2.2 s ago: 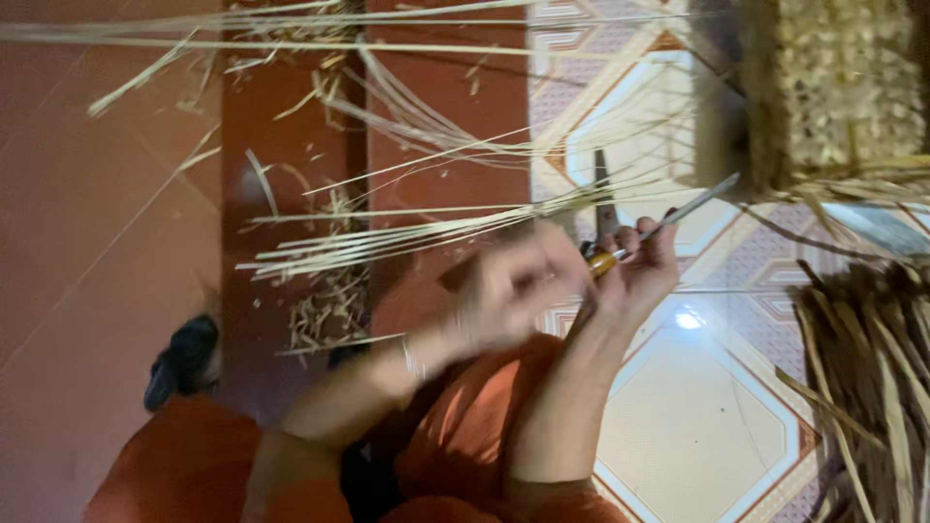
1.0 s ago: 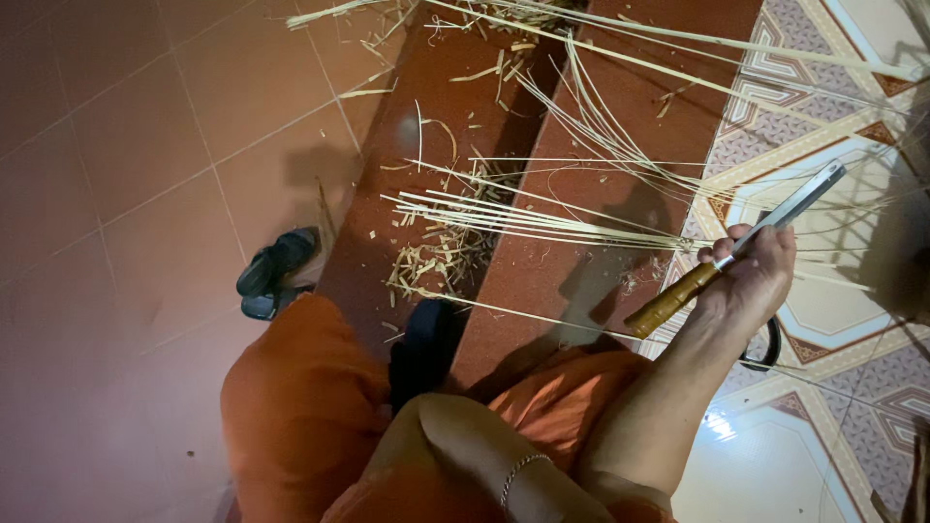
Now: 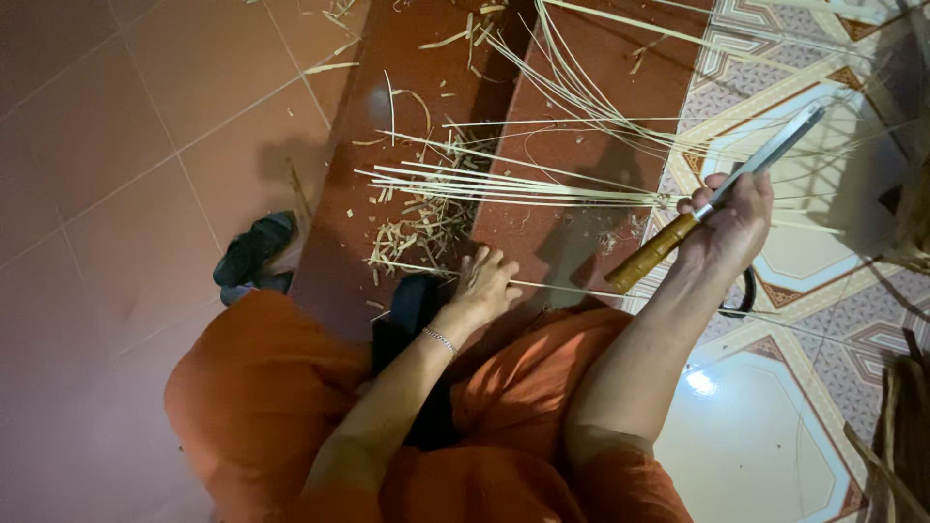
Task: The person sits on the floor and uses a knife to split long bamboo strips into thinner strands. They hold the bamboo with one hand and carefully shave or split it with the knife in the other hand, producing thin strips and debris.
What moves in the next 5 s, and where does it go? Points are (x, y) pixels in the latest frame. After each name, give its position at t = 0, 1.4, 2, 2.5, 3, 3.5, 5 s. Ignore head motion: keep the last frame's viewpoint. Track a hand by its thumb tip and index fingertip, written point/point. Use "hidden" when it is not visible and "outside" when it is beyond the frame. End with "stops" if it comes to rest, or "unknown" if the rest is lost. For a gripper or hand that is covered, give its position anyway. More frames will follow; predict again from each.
knife with wooden handle: (713, 200) (480, 226) (517, 210) (543, 204) (540, 200) (486, 216) (566, 197)
long thin bamboo strip: (618, 296) (564, 156) (509, 176) (490, 183) (448, 194) (367, 225) (316, 232)
left hand: (517, 289)/(513, 273) (450, 203)/(442, 200) (424, 212)/(418, 214) (406, 213)/(398, 219) (396, 215)/(404, 203) (418, 210)/(419, 210) (391, 223)/(393, 225)
right hand: (753, 179)/(750, 170) (482, 208)/(476, 190) (519, 185)/(520, 173) (549, 180)/(549, 168) (543, 173)/(545, 163) (488, 193)/(488, 179) (572, 167)/(570, 154)

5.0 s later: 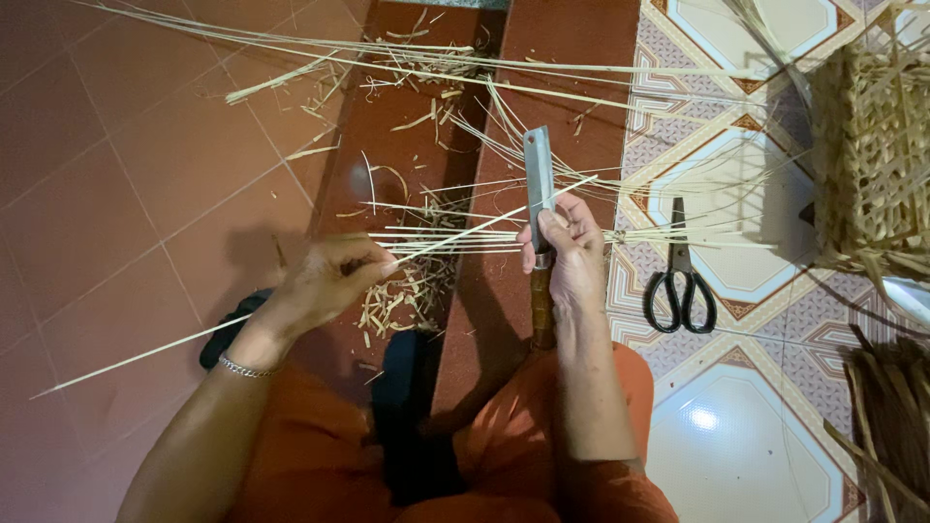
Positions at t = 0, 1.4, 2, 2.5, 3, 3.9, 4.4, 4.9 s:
knife with wooden handle: (542, 235) (537, 234) (529, 239) (591, 226) (484, 249) (511, 245) (475, 249) (471, 253)
long thin bamboo strip: (320, 285) (233, 166) (498, 186) (615, 172) (591, 143) (592, 162) (612, 136) (603, 157)
left hand: (391, 269)/(392, 271) (245, 157)/(247, 148) (427, 209)/(440, 208) (370, 215)/(376, 212) (421, 244)/(428, 246) (409, 262)/(417, 262) (422, 258)/(427, 251) (422, 263)/(428, 259)
right hand: (545, 210)/(542, 199) (544, 215)/(538, 204) (530, 212)/(524, 189) (599, 204)/(593, 178) (478, 234)/(473, 221) (513, 224)/(512, 211) (475, 238)/(474, 222) (474, 239)/(471, 237)

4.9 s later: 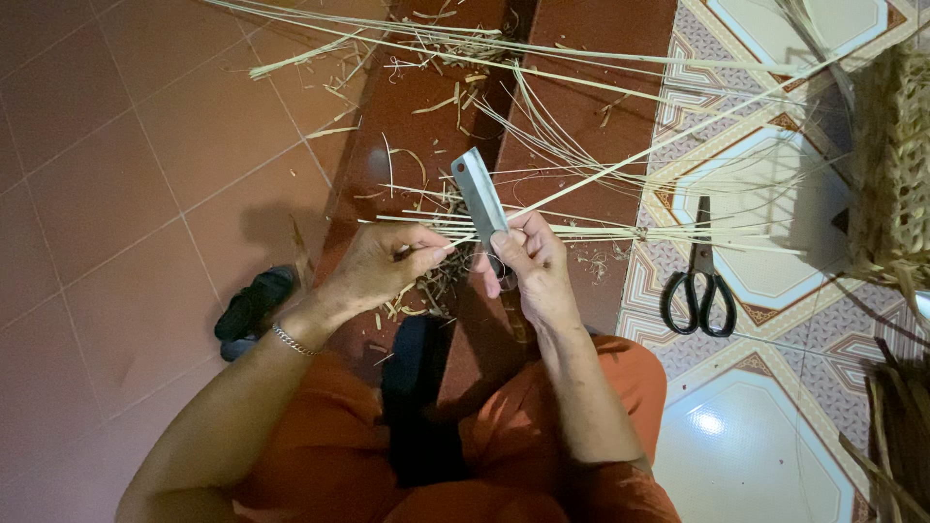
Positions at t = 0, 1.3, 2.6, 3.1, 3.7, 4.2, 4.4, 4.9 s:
knife with wooden handle: (494, 247) (543, 235) (525, 238) (556, 231) (506, 244) (500, 248) (528, 240) (532, 237)
long thin bamboo strip: (639, 154) (610, 190) (432, 249) (404, 251) (379, 265) (339, 286) (322, 288) (303, 293)
left hand: (443, 254)/(450, 251) (403, 261)/(414, 257) (423, 258)/(432, 259) (390, 261)/(398, 257) (432, 259)/(437, 251) stops
right hand: (499, 233)/(495, 230) (548, 220)/(549, 215) (530, 220)/(529, 217) (562, 214)/(567, 209) (506, 231)/(510, 225) (502, 234)/(507, 225) (533, 221)/(537, 214) (536, 220)/(539, 210)

